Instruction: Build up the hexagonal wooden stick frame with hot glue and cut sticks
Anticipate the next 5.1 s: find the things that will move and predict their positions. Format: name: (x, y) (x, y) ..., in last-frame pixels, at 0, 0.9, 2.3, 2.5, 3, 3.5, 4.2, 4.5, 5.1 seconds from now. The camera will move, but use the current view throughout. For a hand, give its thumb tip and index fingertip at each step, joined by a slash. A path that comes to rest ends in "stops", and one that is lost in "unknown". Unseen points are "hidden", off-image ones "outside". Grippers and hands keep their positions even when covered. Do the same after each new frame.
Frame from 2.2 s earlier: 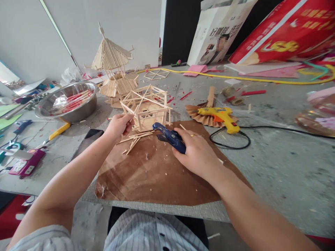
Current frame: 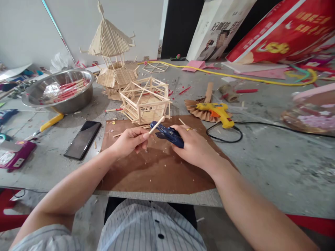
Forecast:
blue cutting pliers: (171, 135) (167, 138) (167, 139) (168, 138) (166, 140) (164, 139) (164, 137) (156, 144) (155, 147)
thin wooden stick: (156, 125) (162, 129) (163, 130) (163, 130) (161, 132) (159, 131) (155, 134) (147, 143) (145, 150)
left hand: (151, 135)/(151, 140) (155, 139)/(157, 146) (156, 140)/(156, 148) (156, 140)/(156, 149) (158, 144)/(155, 148) (155, 143)/(154, 150) (149, 140)/(152, 135) (141, 125)/(152, 135) (148, 134)/(152, 140)
right hand: (175, 144)/(169, 130) (173, 146)/(166, 135) (178, 144)/(168, 137) (176, 145)/(168, 137) (171, 146)/(169, 139) (171, 145)/(168, 136) (169, 144)/(169, 140) (164, 151)/(165, 148) (163, 153)/(163, 150)

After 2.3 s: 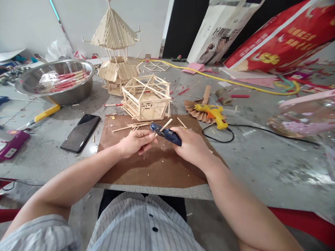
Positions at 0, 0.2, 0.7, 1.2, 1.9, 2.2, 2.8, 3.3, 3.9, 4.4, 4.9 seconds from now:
blue cutting pliers: (167, 135) (168, 134) (167, 136) (164, 135) (165, 133) (152, 142) (152, 143) (152, 143) (160, 133) (157, 136) (178, 127)
thin wooden stick: (164, 126) (164, 126) (162, 127) (160, 127) (155, 130) (147, 139) (145, 145) (146, 144) (152, 133) (151, 136) (151, 138)
left hand: (157, 135)/(156, 144) (157, 136)/(156, 144) (159, 139)/(155, 143) (155, 138)/(153, 145) (150, 135)/(152, 131) (142, 121)/(152, 131) (149, 129)/(153, 136) (148, 130)/(154, 136) (154, 137)/(148, 139) (153, 141)/(147, 145) (150, 142)/(144, 146)
right hand: (176, 141)/(168, 134) (175, 141)/(167, 134) (170, 142)/(168, 135) (169, 141)/(167, 133) (168, 140)/(168, 137) (163, 147)/(164, 145) (161, 149)/(161, 147) (161, 149)/(160, 146) (164, 144)/(170, 148) (155, 142)/(169, 146) (175, 135)/(183, 131)

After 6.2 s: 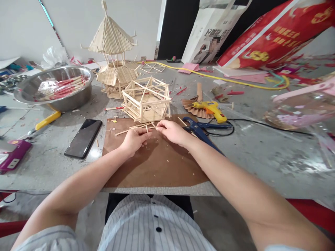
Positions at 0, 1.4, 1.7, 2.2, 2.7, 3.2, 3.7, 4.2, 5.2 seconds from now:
thin wooden stick: (147, 130) (153, 135) (153, 135) (153, 135) (147, 132) (142, 127) (138, 122) hidden hidden
short wooden stick piece: (154, 125) (155, 137) (154, 137) (154, 137) (159, 138) (164, 135) (161, 135) stops
long wooden stick: (197, 145) (197, 145) (197, 145) (197, 145) hidden hidden hidden (189, 144) (165, 133)
left hand: (152, 134)/(153, 133) (162, 139)/(156, 145) (162, 138)/(156, 145) (162, 139)/(155, 146) (154, 135)/(152, 140) (143, 131)/(144, 131) (140, 125)/(139, 129) (144, 133)/(139, 138) (136, 132)/(134, 134)
right hand: (156, 128)/(156, 130) (154, 146)/(150, 131) (155, 146)/(152, 134) (154, 146)/(152, 135) (160, 145)/(156, 134) (165, 140)/(160, 132) (169, 129)/(166, 129) (191, 149)/(188, 143) (166, 135)/(163, 133)

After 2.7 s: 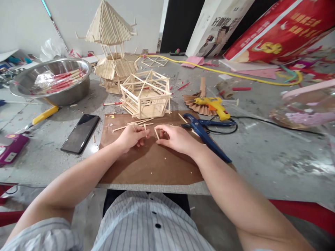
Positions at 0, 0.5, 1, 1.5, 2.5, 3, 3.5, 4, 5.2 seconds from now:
thin wooden stick: (145, 128) (140, 123) (136, 118) hidden hidden hidden hidden hidden hidden
long wooden stick: hidden hidden hidden (188, 142) (163, 129) (164, 129) (165, 129) (154, 130) (161, 128)
left hand: (151, 132)/(150, 137) (141, 127)/(142, 127) (138, 121)/(136, 125) (141, 130)/(136, 134) (134, 128)/(132, 130) (132, 128)/(132, 130) (136, 124)/(133, 126) (154, 133)/(151, 140) (152, 138)/(149, 143)
right hand: (158, 142)/(154, 131) (164, 137)/(158, 129) (168, 125)/(164, 126) (190, 147)/(187, 141) (164, 132)/(162, 130) (166, 131)/(163, 130) (165, 131)/(163, 132) (156, 137)/(153, 130) (166, 130)/(166, 133)

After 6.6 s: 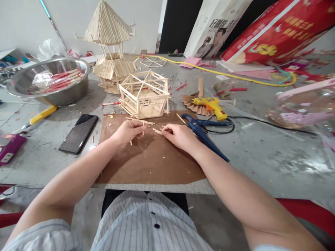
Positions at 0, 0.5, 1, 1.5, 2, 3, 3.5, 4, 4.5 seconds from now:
thin wooden stick: (143, 129) (144, 129) (147, 130) (151, 130) (151, 130) (144, 129) (147, 129) (150, 133) (152, 136)
short wooden stick piece: (158, 132) (158, 132) (159, 134) (154, 131) (154, 131) (162, 138) stops
long wooden stick: hidden hidden hidden hidden hidden (167, 130) (171, 124) (162, 131) (159, 133)
left hand: (149, 127)/(147, 131) (149, 129)/(148, 132) (151, 132)/(151, 132) (156, 133)/(155, 134) (157, 131)/(155, 134) (148, 129)/(147, 132) (150, 131)/(149, 136) (152, 136)/(152, 139) (155, 138)/(156, 139)
right hand: (163, 132)/(163, 134) (164, 133)/(163, 133) (164, 135)/(165, 137) (156, 132)/(157, 135) (155, 133)/(156, 136) (173, 132)/(173, 132) (169, 123)/(169, 119) (160, 132)/(162, 131) (157, 135)/(161, 134)

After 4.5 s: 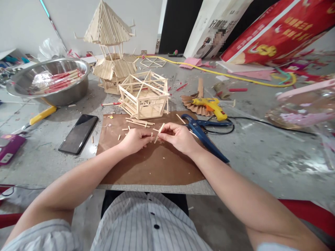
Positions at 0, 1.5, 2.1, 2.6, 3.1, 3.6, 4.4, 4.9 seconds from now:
thin wooden stick: (152, 137) hidden hidden (150, 135) hidden hidden (151, 137) (148, 131)
long wooden stick: (159, 133) (159, 131) (159, 134) (153, 127) (146, 124) (148, 125) (153, 128) (156, 137)
left hand: (154, 138)/(156, 140) (156, 142)/(154, 148) (157, 144)/(151, 150) (153, 139)/(153, 142) (153, 133)/(151, 136) (152, 135)/(151, 138) (157, 140)/(156, 142) (152, 137)/(154, 136)
right hand: (157, 136)/(160, 135) (154, 139)/(155, 138) (156, 142)/(157, 143) (174, 125)/(177, 124) (166, 132)/(168, 130) (189, 133)/(200, 129) (153, 139)/(152, 136) (165, 136)/(162, 136)

